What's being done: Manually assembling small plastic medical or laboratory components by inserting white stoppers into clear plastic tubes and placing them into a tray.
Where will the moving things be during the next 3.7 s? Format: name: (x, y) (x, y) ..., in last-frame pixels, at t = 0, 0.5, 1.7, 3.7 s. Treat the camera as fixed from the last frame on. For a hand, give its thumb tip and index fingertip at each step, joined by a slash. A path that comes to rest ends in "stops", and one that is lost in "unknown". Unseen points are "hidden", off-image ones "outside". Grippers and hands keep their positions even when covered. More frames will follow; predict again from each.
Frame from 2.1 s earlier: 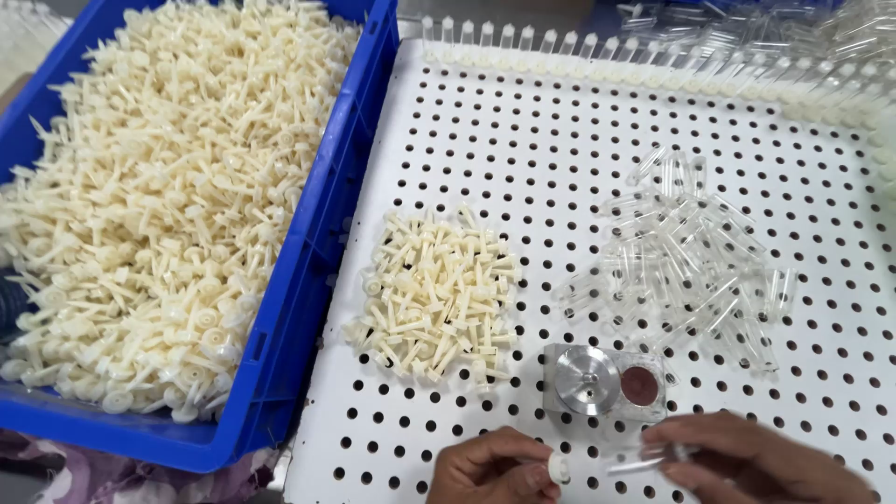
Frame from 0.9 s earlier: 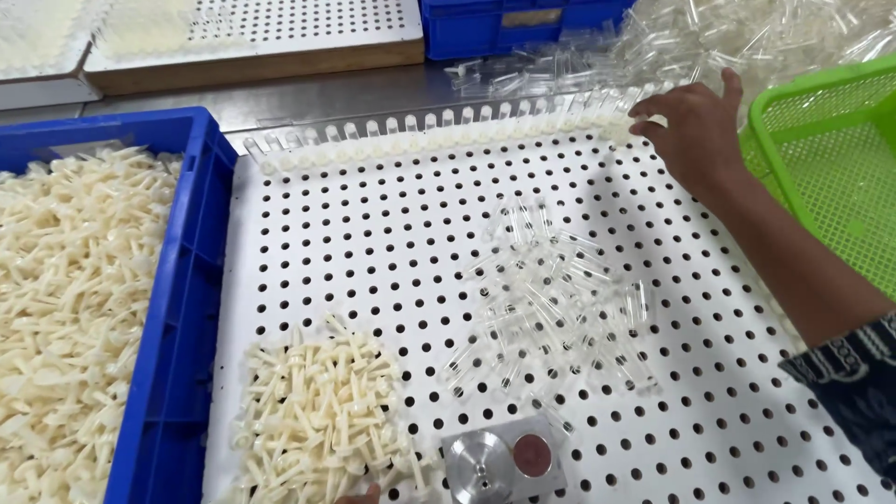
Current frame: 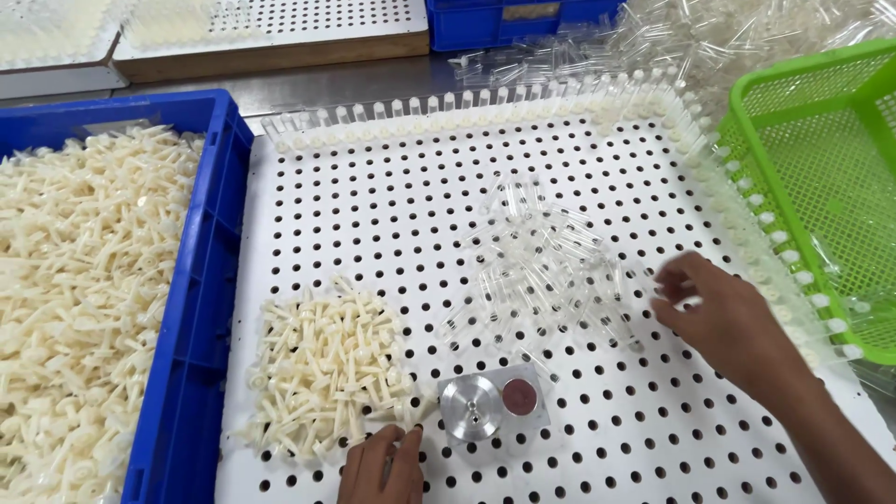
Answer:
clear plastic tube: (672, 297) (700, 328) (537, 434) (648, 300)
white spike stopper: hidden hidden (462, 495) (652, 317)
left hand: (412, 461)/(416, 436) (403, 483)/(404, 452) (449, 501)/(446, 484) unknown
right hand: (649, 306)/(662, 284) (692, 340)/(692, 315) (572, 429)/(564, 404) (654, 320)/(658, 284)

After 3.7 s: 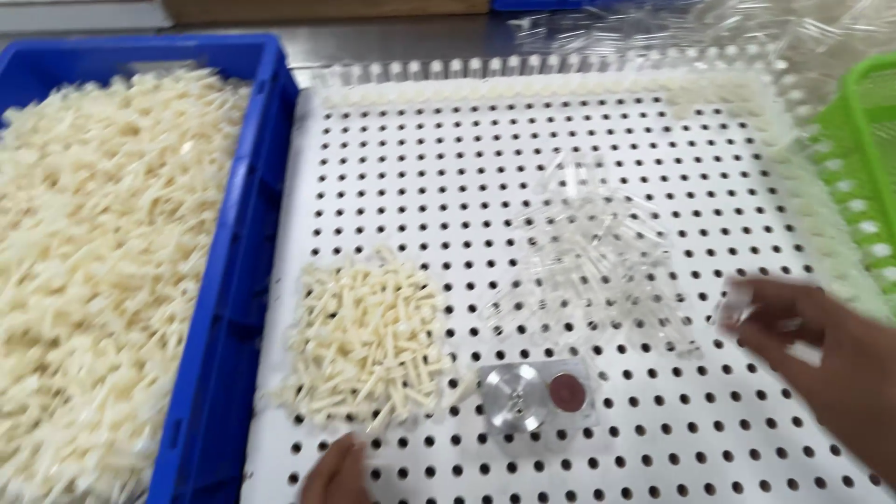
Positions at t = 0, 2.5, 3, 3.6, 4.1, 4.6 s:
clear plastic tube: hidden (776, 89) (753, 77) hidden hidden hidden
white spike stopper: hidden (758, 105) (738, 97) hidden hidden hidden
clear plastic tube: hidden (677, 279) (677, 279) (670, 276) (709, 327) (587, 384)
right hand: (727, 325)/(735, 287) (771, 97)/(778, 93) (756, 77)/(764, 74) (663, 278)/(676, 272) (715, 339)/(723, 314) (601, 404)/(594, 373)

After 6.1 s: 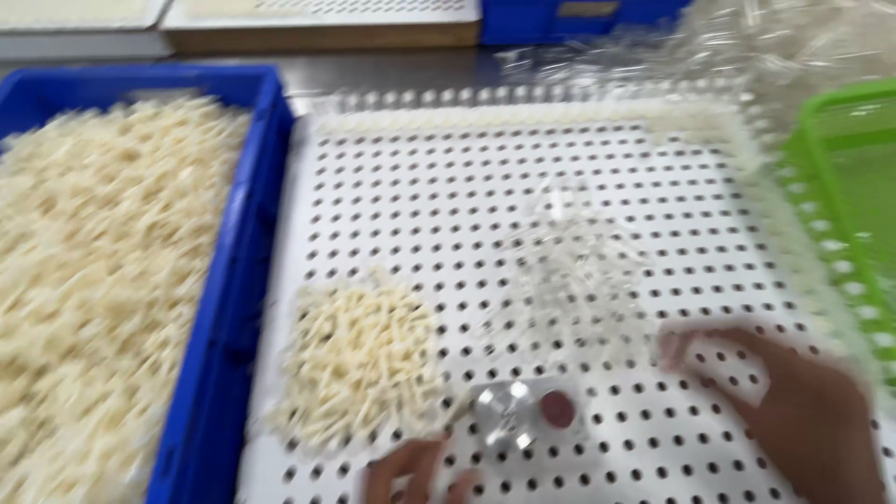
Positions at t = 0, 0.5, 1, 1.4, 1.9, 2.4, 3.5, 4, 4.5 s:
clear plastic tube: (669, 347) (739, 116) hidden hidden hidden hidden hidden hidden hidden
white spike stopper: (655, 356) (724, 132) hidden hidden hidden hidden hidden hidden hidden
clear plastic tube: hidden (690, 354) (673, 343) (725, 365) (603, 402) (603, 401) (699, 282) (770, 123) hidden
white spike stopper: hidden hidden hidden hidden hidden (458, 490) (665, 285) (751, 140) hidden
right hand: (689, 380)/(692, 337) (734, 119)/(744, 110) (684, 358)/(699, 355) (723, 389)/(721, 354) (610, 428)/(599, 393) (601, 425)/(597, 390) (712, 305)/(720, 280) (762, 133)/(775, 114) (631, 351)/(645, 347)

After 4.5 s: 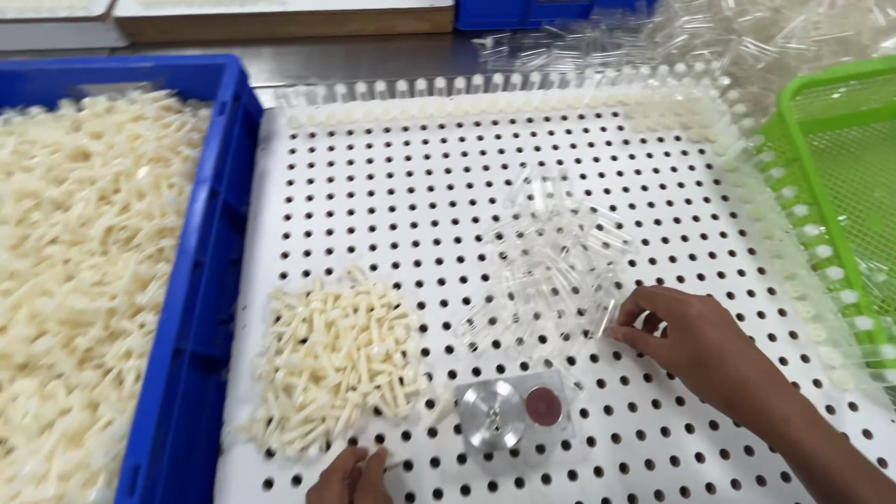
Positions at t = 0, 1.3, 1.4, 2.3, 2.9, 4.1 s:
clear plastic tube: (610, 321) (551, 395) (550, 393) (527, 496) (730, 155) hidden
white spike stopper: hidden (405, 477) (412, 484) outside (712, 166) hidden
right hand: (605, 337)/(619, 332) (560, 409)/(561, 381) (559, 408)/(562, 382) (549, 466)/(560, 472) (729, 172)/(740, 157) (614, 276)/(616, 266)

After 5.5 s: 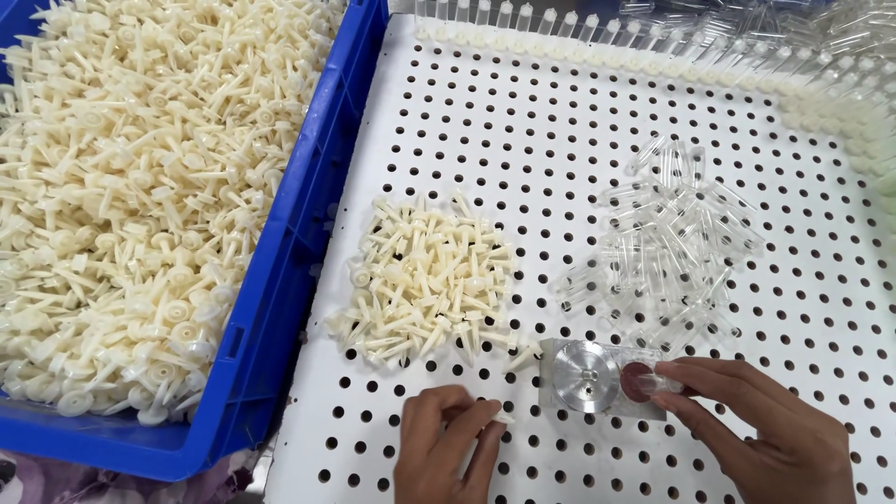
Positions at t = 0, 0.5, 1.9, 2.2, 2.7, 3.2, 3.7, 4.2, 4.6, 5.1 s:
clear plastic tube: (655, 382) (620, 464) hidden hidden hidden hidden hidden hidden hidden hidden
white spike stopper: (503, 417) (573, 471) hidden hidden hidden hidden hidden hidden hidden hidden
clear plastic tube: hidden hidden hidden (728, 323) (684, 399) (643, 383) (609, 472) (637, 426) outside hidden
white spike stopper: hidden hidden hidden (472, 379) (499, 407) (528, 439) (562, 476) (593, 429) (880, 137) hidden
left hand: (498, 429)/(495, 406) (555, 469)/(560, 457) (489, 386)/(489, 370) (457, 404)/(462, 383) (473, 438)/(475, 421) (484, 438)/(481, 421) (546, 470)/(551, 458) (512, 436)/(495, 411) (438, 376)/(433, 340) (454, 366)/(476, 338)
right hand: (669, 399)/(670, 374) (650, 464)/(653, 441) (754, 309)/(760, 291) (724, 344)/(740, 325) (711, 415)/(714, 386) (658, 405)/(660, 366) (644, 474)/(643, 445) (689, 414)/(689, 398) (894, 128)/outside (733, 315)/(733, 290)

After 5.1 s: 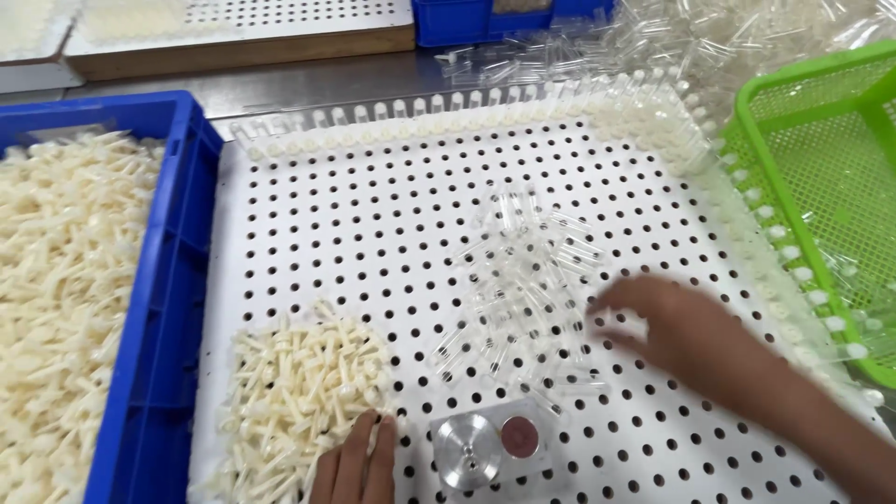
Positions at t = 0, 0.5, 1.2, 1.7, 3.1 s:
clear plastic tube: hidden (596, 388) (532, 416) (540, 460) (532, 497)
left hand: (372, 455)/(384, 420) (376, 493)/(370, 438) outside/(390, 477) outside outside
right hand: (593, 329)/(589, 303) (600, 394)/(599, 373) (549, 432)/(535, 400) (569, 457)/(552, 424) (562, 486)/(551, 462)

